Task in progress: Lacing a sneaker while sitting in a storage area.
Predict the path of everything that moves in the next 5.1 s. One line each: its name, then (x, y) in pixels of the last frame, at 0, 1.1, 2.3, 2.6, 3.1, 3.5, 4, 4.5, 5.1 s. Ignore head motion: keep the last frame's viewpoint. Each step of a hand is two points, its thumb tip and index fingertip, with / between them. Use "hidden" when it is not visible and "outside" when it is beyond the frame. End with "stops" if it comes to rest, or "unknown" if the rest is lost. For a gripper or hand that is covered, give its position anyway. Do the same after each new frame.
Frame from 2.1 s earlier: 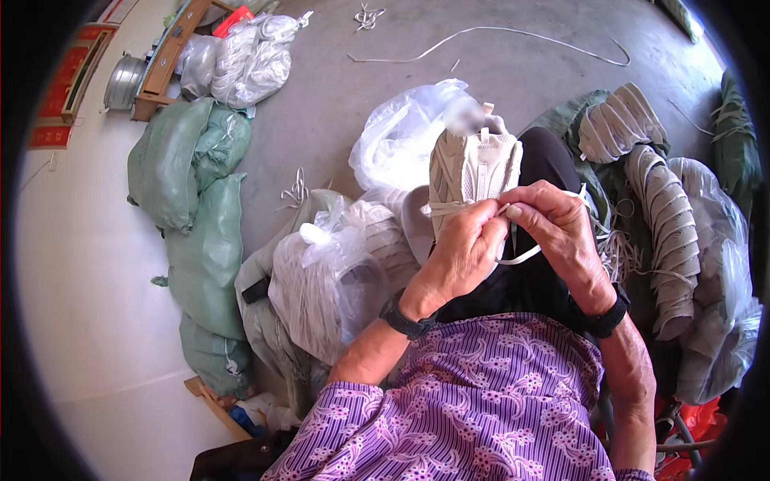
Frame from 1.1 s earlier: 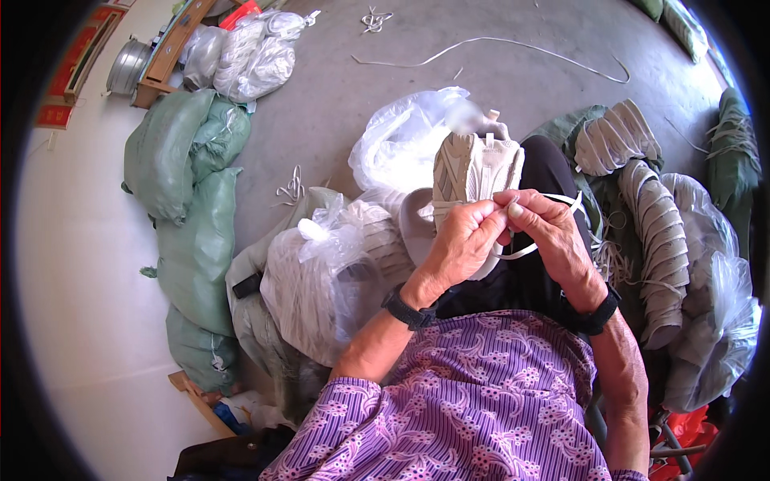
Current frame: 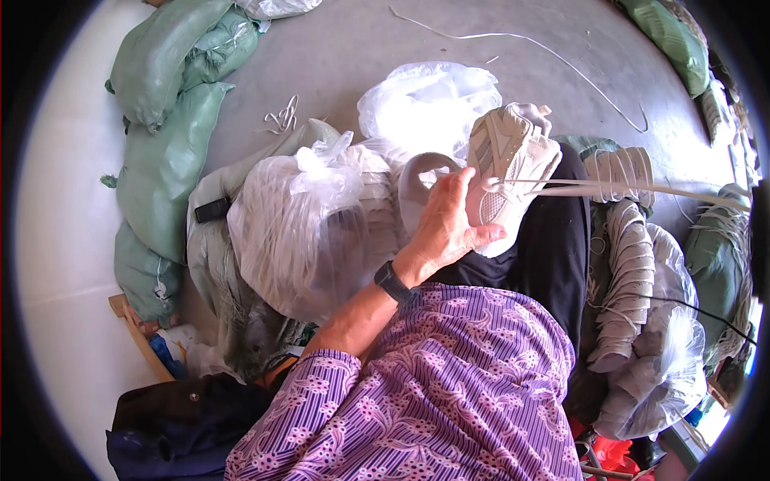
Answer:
beige sneaker: (510, 178) (516, 178) (507, 181) (507, 181) (507, 181) (503, 177) (524, 169) (524, 169) (513, 173)
white flat shoelace: (556, 188) (551, 176) (521, 187) (524, 187) (499, 186) (502, 178) (504, 173) (493, 181) (504, 178)
left hand: (502, 233)/(471, 168) (508, 205)/(503, 168) outside/(412, 1) (298, 11)/(301, 17) (159, 105)/(166, 100) (262, 94)/(278, 101) (498, 167)/(487, 193) (398, 157)/(391, 162) (500, 179)/(501, 173)
right hand: (729, 256)/(727, 247) (671, 312)/(672, 307) (690, 273)/(690, 270) (622, 210)/(620, 207) (540, 200)/(545, 205) (531, 198)/(531, 197) (515, 184)/(503, 162) (535, 194)/(534, 191) (514, 183)/(518, 174)

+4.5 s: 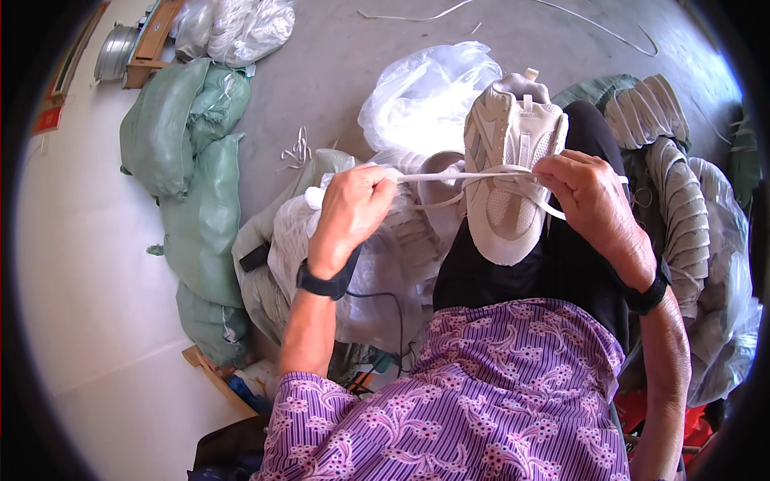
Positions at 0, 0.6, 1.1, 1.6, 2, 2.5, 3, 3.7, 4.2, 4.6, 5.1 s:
white flat shoelace: (496, 176) (506, 170) (500, 170) (509, 169) (502, 174) (509, 169) (513, 169) (520, 182) (524, 184) (523, 185) (516, 181)
left hand: (391, 179)/(388, 184) (502, 172)/(503, 163) (483, 165)/(480, 164) (499, 157)/(492, 158) (484, 165)/(485, 174) (491, 161)/(491, 176) (467, 146)/(466, 162) (518, 108)/(508, 102) (504, 177)/(519, 165) (496, 173)/(502, 163) (476, 162)/(495, 151)
right hand: (546, 178)/(545, 174) (518, 173)/(520, 161) (527, 177)/(517, 167) (530, 165)/(521, 156) (510, 156)/(502, 152) (527, 154)/(527, 151) (604, 116)/(598, 95) (583, 145)/(587, 143) (605, 147)/(602, 128) (550, 154)/(549, 141) (633, 153)/(637, 152)

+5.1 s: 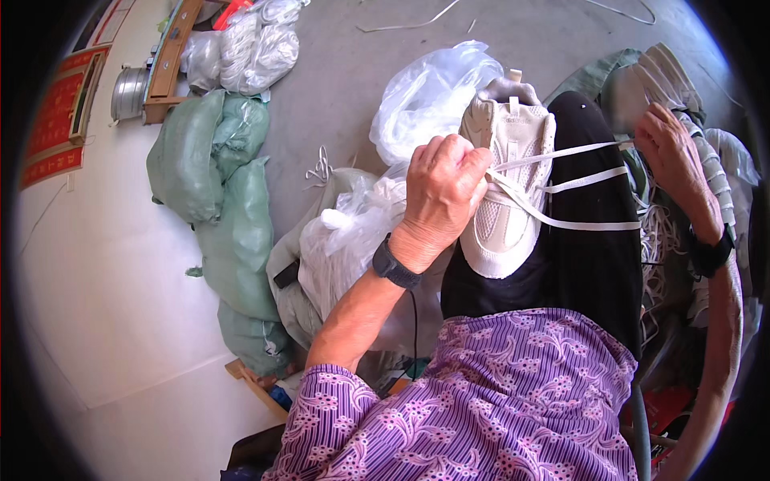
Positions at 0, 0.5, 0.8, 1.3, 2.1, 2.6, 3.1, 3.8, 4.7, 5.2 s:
white flat shoelace: (511, 185) (507, 180) (504, 182) (509, 184) (509, 185) (511, 182) (529, 185) (537, 167) (541, 176) (540, 177)
left hand: (468, 172)/(483, 159) (451, 143)/(454, 132) (450, 143)/(450, 132) (471, 166)/(472, 149) (484, 167)/(474, 149) (484, 168)/(474, 150) (507, 166)/(508, 158) (529, 175)/(537, 179) (525, 176)/(528, 182) (527, 175)/(518, 167)
right hand: (637, 137)/(642, 135) (667, 144)/(670, 140) (547, 160)/(539, 141) (606, 127)/(612, 126) (548, 220)/(554, 210) (564, 189)/(566, 188) (567, 184)/(572, 186) (551, 187)/(548, 168) (549, 190)/(552, 162) (551, 183)/(546, 151)

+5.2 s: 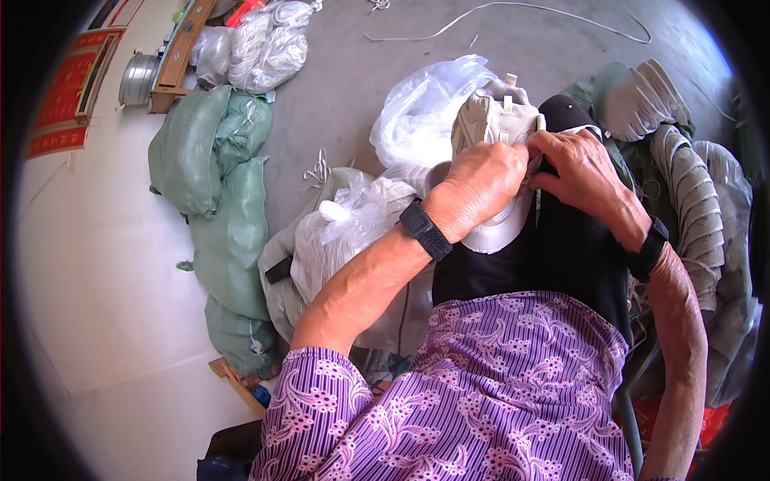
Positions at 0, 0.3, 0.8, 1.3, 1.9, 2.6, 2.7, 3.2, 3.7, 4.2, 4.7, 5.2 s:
white flat shoelace: (529, 172) (529, 170) (521, 159) (528, 161) (546, 179) (547, 176) (538, 168) (531, 164) (525, 166) (526, 161) (543, 173) (509, 163)
left hand: (518, 170)/(510, 163) (509, 152)/(502, 146) (506, 137)/(507, 138) (510, 170)/(512, 149) (531, 177)/(530, 165) (530, 201)/(535, 153) (529, 201)/(532, 150) (529, 211)/(534, 141) (514, 185)/(509, 129) (511, 157)/(516, 130) (547, 178)/(540, 170) (470, 124)/(483, 135)
right hand: (540, 178)/(535, 148) (543, 180)/(536, 154) (535, 162)/(533, 151) (557, 81)/(536, 106) (606, 182)/(602, 175) (671, 154)/(667, 152) (638, 159)/(637, 151) (543, 140)/(552, 161) (583, 142)/(585, 136) (548, 153)/(557, 146) (550, 170)/(553, 170) (591, 174)/(596, 175)

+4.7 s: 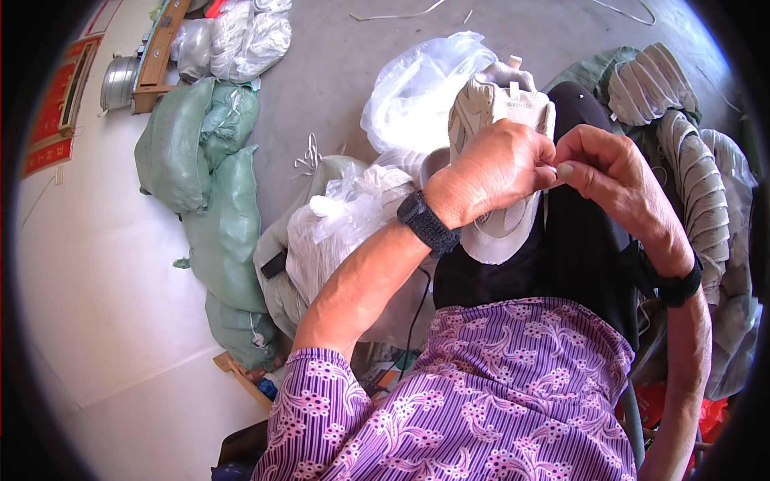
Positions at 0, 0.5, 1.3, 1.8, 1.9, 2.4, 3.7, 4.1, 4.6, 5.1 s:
white flat shoelace: (553, 168) (516, 156) (507, 157) (505, 158) (503, 158) (504, 162) (497, 162) (495, 161) (484, 169) (492, 170)
left hand: (557, 173)/(549, 163) (472, 112)/(486, 123) (343, 124)/(357, 122) (227, 191)/(233, 186) (217, 207)/(222, 201) (204, 247)/(207, 240) (331, 183)/(345, 186) (377, 170)/(394, 173) (471, 191)/(481, 192) (484, 183)/(485, 183)
right hand: (564, 169)/(566, 168) (604, 170)/(610, 171) (730, 203)/(721, 188) unknown

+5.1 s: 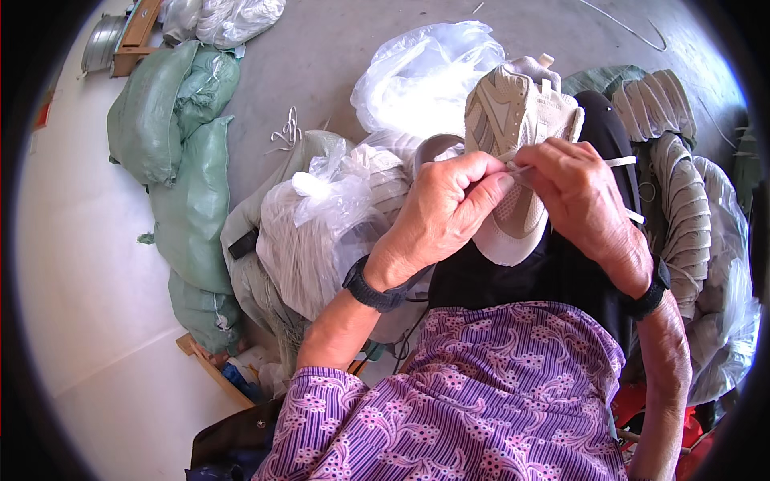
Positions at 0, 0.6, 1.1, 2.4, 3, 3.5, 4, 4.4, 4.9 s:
left hand: (507, 180)/(504, 180) (495, 144)/(492, 151) (493, 133)/(488, 147) (495, 130)/(491, 140) (497, 134)/(493, 143) (499, 130)/(495, 142) (505, 128)/(498, 141) (504, 125)/(496, 141) (497, 129)/(498, 139)
right hand: (535, 172)/(531, 159) (561, 161)/(559, 155) (560, 158)/(557, 154) unknown

